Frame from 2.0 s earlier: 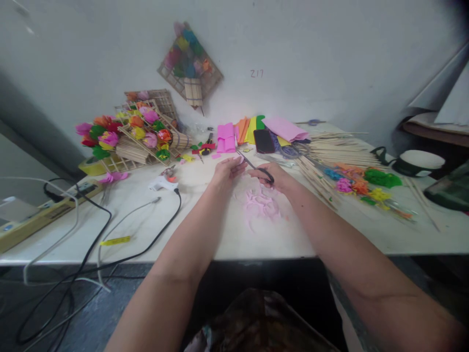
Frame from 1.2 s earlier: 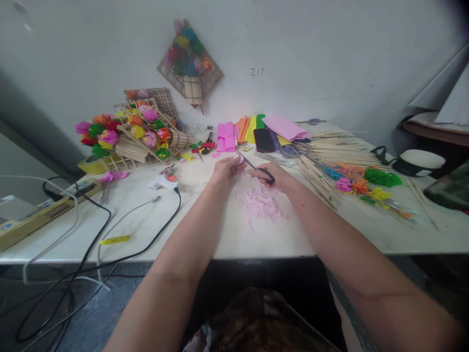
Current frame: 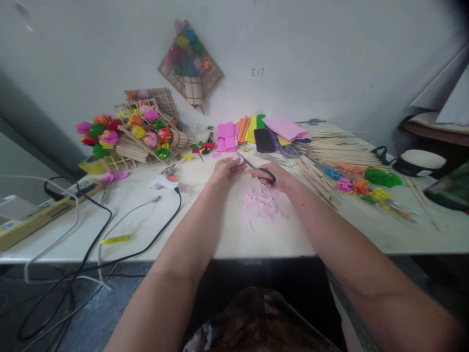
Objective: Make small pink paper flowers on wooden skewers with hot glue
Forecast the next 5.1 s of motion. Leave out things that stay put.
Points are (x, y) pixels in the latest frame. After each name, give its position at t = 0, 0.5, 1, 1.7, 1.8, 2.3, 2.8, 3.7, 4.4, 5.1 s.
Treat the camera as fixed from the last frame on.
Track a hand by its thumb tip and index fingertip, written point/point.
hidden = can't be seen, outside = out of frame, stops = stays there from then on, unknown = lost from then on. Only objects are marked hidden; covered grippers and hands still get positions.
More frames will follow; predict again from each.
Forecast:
black-handled scissors: (257, 168) (257, 168) (259, 167) (267, 150) (264, 154) (266, 153) (266, 153) (259, 165) (269, 154) (259, 161)
small folded pink paper piece: (240, 161) (241, 161) (239, 159) (255, 163) (254, 163) (254, 168) (254, 166) (243, 163) (227, 168) (224, 168)
left hand: (242, 160)/(239, 161) (244, 160)/(242, 161) (238, 155)/(238, 157) (252, 161)/(254, 162) (250, 161)/(252, 161) (251, 167)/(247, 167) (252, 166)/(248, 167) (246, 159)/(242, 163) (227, 159)/(226, 162) (246, 175)/(246, 172)
right hand: (249, 172)/(253, 178) (250, 172)/(253, 178) (249, 172)/(256, 174) (254, 159)/(260, 154) (253, 162)/(257, 156) (254, 161)/(259, 154) (255, 161)/(260, 155) (252, 171)/(256, 174) (258, 163)/(263, 159) (263, 171)/(260, 161)

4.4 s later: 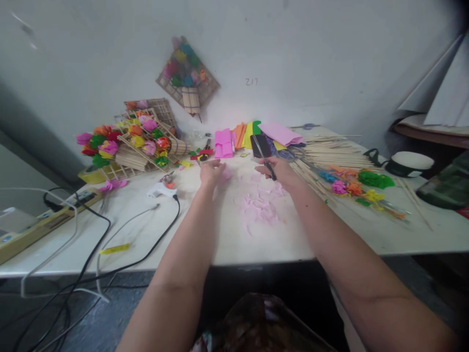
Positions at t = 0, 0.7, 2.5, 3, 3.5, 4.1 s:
black-handled scissors: (265, 159) (256, 166) (261, 159) (260, 164) (255, 171) (253, 172)
small folded pink paper piece: hidden hidden (252, 175) (242, 169) (237, 164) (238, 165)
left hand: (224, 165)/(224, 168) (244, 180)/(243, 177) (255, 171)/(248, 177) (243, 164)/(235, 169) (235, 161)/(234, 161) (236, 162)/(236, 161)
right hand: (255, 169)/(259, 164) (260, 176)/(257, 166) (255, 168)/(254, 159) (248, 170)/(255, 168) (248, 174)/(255, 180) (247, 177)/(251, 181)

